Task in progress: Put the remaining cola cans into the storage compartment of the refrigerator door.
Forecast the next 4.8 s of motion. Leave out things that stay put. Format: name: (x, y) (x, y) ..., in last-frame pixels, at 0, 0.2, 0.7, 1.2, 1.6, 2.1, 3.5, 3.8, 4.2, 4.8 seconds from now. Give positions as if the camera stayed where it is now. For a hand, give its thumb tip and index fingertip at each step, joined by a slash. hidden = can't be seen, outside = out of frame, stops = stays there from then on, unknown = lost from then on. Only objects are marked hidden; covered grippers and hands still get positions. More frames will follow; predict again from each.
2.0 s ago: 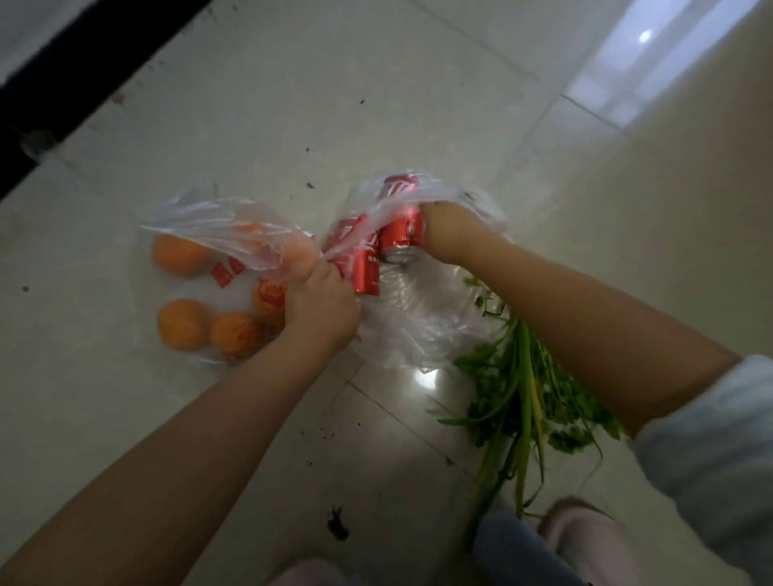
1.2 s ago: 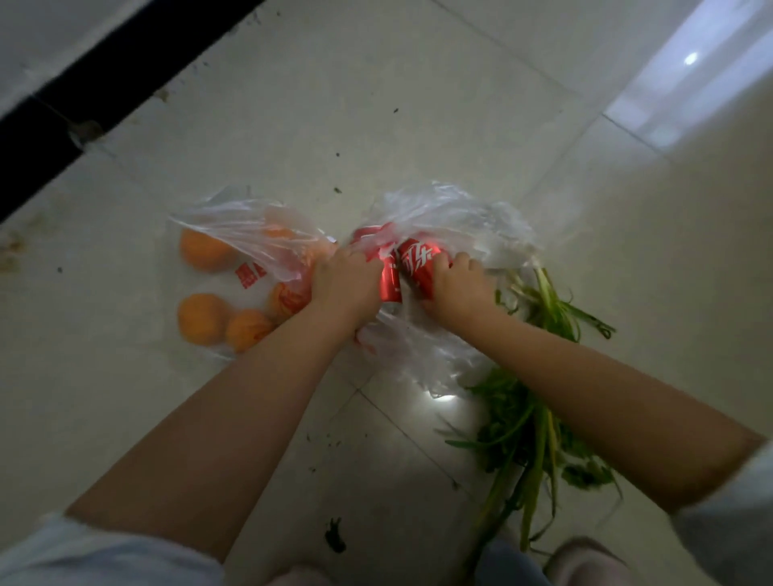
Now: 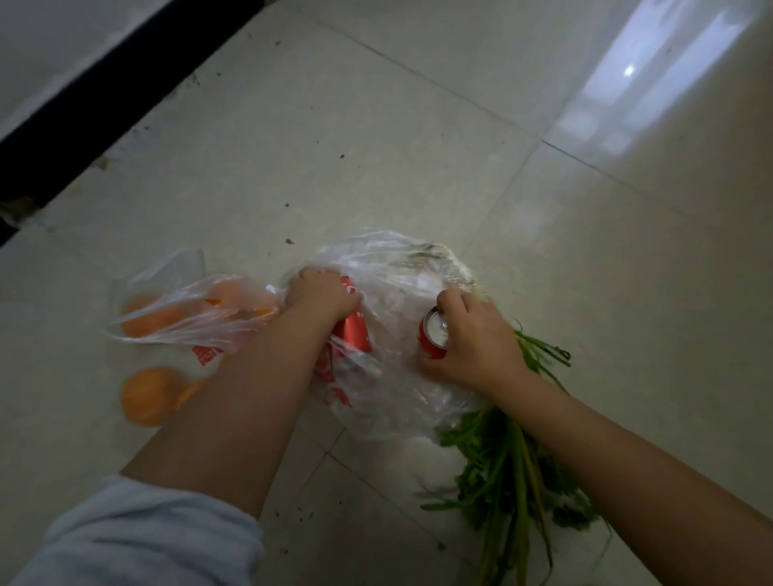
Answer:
red cola can: (437, 333) (436, 347) (444, 379) (498, 366) hidden hidden hidden hidden hidden hidden
red cola can: (349, 317) (353, 332) (369, 376) (384, 344) hidden hidden hidden hidden hidden hidden
left hand: (356, 290)/(336, 279) (368, 298)/(348, 274) (379, 402)/(387, 347) (419, 375)/(385, 318) unknown
right hand: (417, 358)/(434, 309) (418, 365)/(442, 321) (435, 404)/(436, 342) (489, 404)/(498, 307) unknown

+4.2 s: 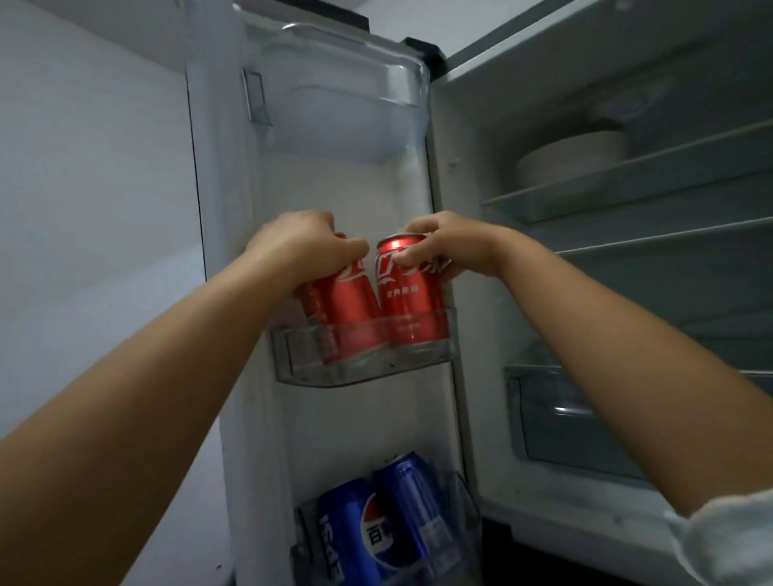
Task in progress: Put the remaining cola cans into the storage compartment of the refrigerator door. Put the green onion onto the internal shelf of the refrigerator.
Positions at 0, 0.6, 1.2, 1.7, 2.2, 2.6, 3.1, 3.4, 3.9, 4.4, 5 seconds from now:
red cola can: (412, 297) (389, 305) (337, 325) hidden hidden hidden hidden hidden hidden hidden hidden
red cola can: (343, 302) (336, 306) (269, 325) hidden hidden hidden hidden hidden hidden hidden hidden
left hand: (361, 246)/(334, 253) (311, 267)/(302, 270) outside outside outside outside outside outside outside outside outside
right hand: (391, 262)/(389, 254) (374, 261)/(362, 247) (23, 400)/(55, 377) outside outside outside outside outside outside outside outside

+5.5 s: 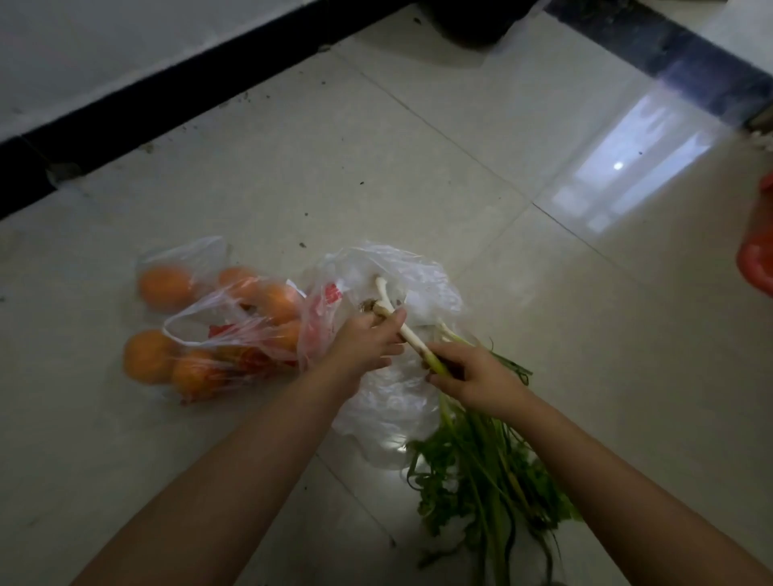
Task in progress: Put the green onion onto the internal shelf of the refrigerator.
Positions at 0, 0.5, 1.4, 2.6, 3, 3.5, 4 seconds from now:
thick green onion stalks: (473, 423) (449, 438) (396, 456) (336, 466) (286, 471) (325, 437) hidden
thin green onion bunch: (501, 375) (501, 375) (497, 387) (468, 342) (486, 331) (547, 299) outside
clear plastic grocery bag: (380, 344) (380, 344) (380, 344) (373, 337) (392, 343) (407, 348) (407, 348)
left hand: (404, 312)/(411, 327) (375, 339)/(392, 339) (379, 343)/(379, 340) (365, 356)/(362, 373) (378, 414)/(383, 415) (382, 334)/(380, 340) outside
right hand: (426, 375)/(410, 358) (443, 385)/(453, 405) (449, 367)/(439, 332) (433, 328)/(411, 321) (466, 305)/(456, 313) (559, 232)/(562, 220) outside

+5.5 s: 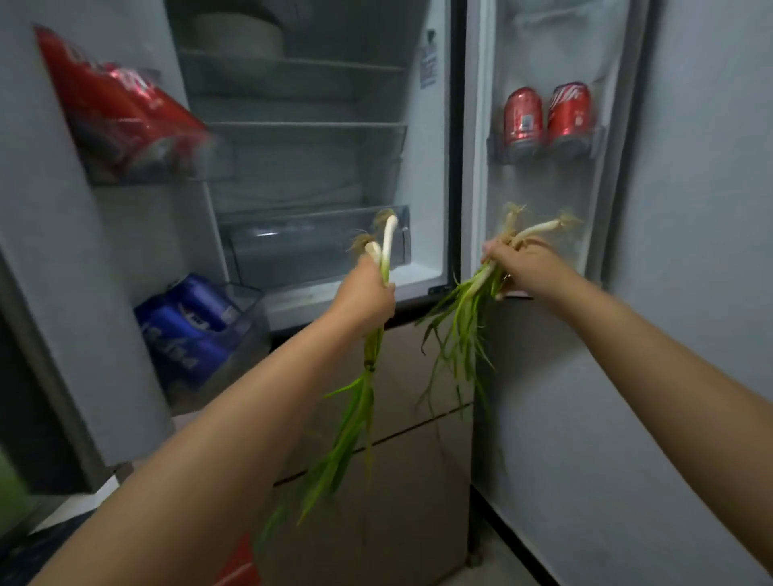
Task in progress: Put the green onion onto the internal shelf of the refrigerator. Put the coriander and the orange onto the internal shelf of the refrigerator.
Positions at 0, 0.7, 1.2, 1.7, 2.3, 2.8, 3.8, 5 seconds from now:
thick green onion stalks: (366, 375) (305, 198) (276, 188) (281, 198) (296, 202) (296, 202) (296, 202) hidden
thin green onion bunch: (473, 296) (366, 177) (310, 201) (337, 199) (337, 199) (337, 199) (337, 199) hidden
clear refrigerator drawer: (316, 248) (316, 248) (316, 248) (316, 248) (316, 248) (339, 255) (389, 261) hidden
left hand: (393, 282)/(377, 261) (331, 171)/(332, 165) (306, 170)/(306, 157) (345, 187)/(352, 174) (337, 199)/(330, 198) (312, 243)/(310, 230) (343, 270)/(333, 241) unknown
right hand: (480, 244)/(484, 265) (378, 160)/(383, 163) (325, 186)/(323, 190) (366, 190)/(371, 196) (357, 237)/(362, 224) (371, 240)/(374, 223) (403, 280)/(392, 269) outside

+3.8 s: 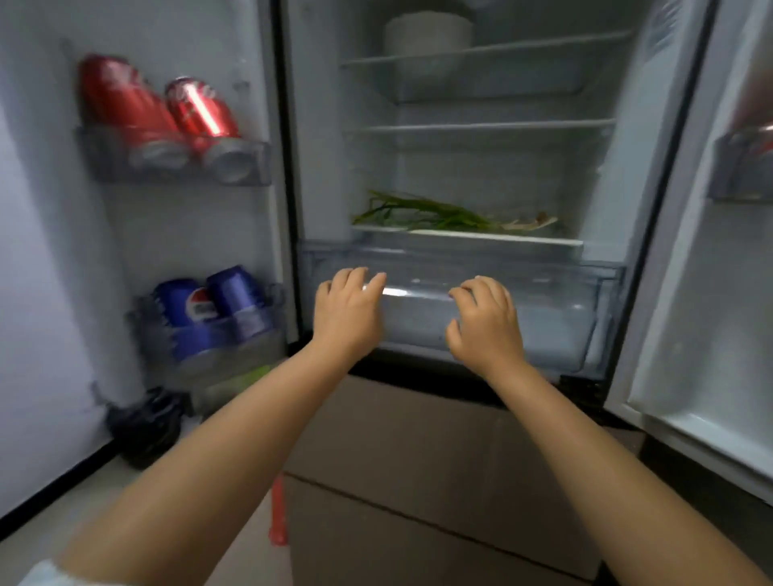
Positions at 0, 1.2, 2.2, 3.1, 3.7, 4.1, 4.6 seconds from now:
left hand: (369, 300)/(378, 261) outside outside outside outside outside outside
right hand: (461, 342)/(456, 320) outside outside outside outside outside outside

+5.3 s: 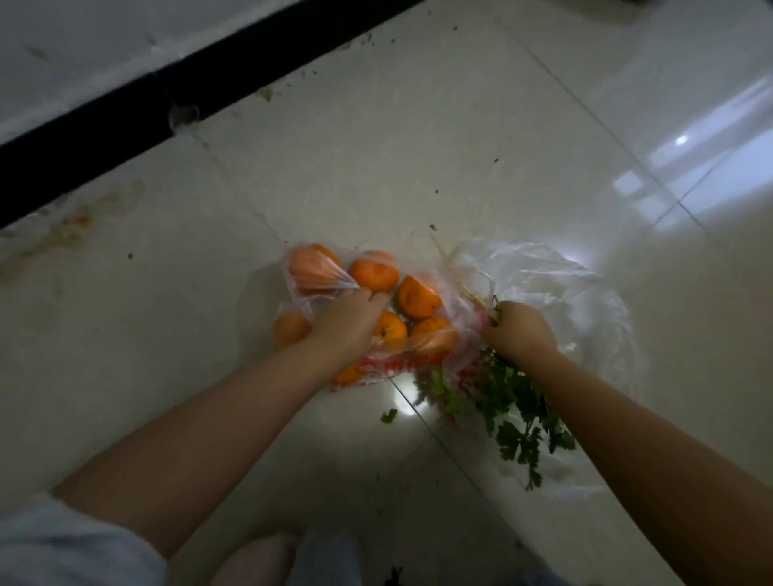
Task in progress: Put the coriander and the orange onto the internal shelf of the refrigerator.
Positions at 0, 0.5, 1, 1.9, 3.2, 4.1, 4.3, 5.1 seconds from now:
coriander bunch: (505, 387) (528, 391) (546, 365) hidden hidden hidden hidden hidden
orange: (388, 331) (400, 331) (409, 312) hidden hidden hidden hidden hidden
left hand: (380, 338)/(382, 299) (426, 342)/(401, 333) (413, 334)/(408, 284) unknown
right hand: (478, 321)/(489, 330) (497, 335)/(498, 328) (513, 288)/(509, 280) unknown

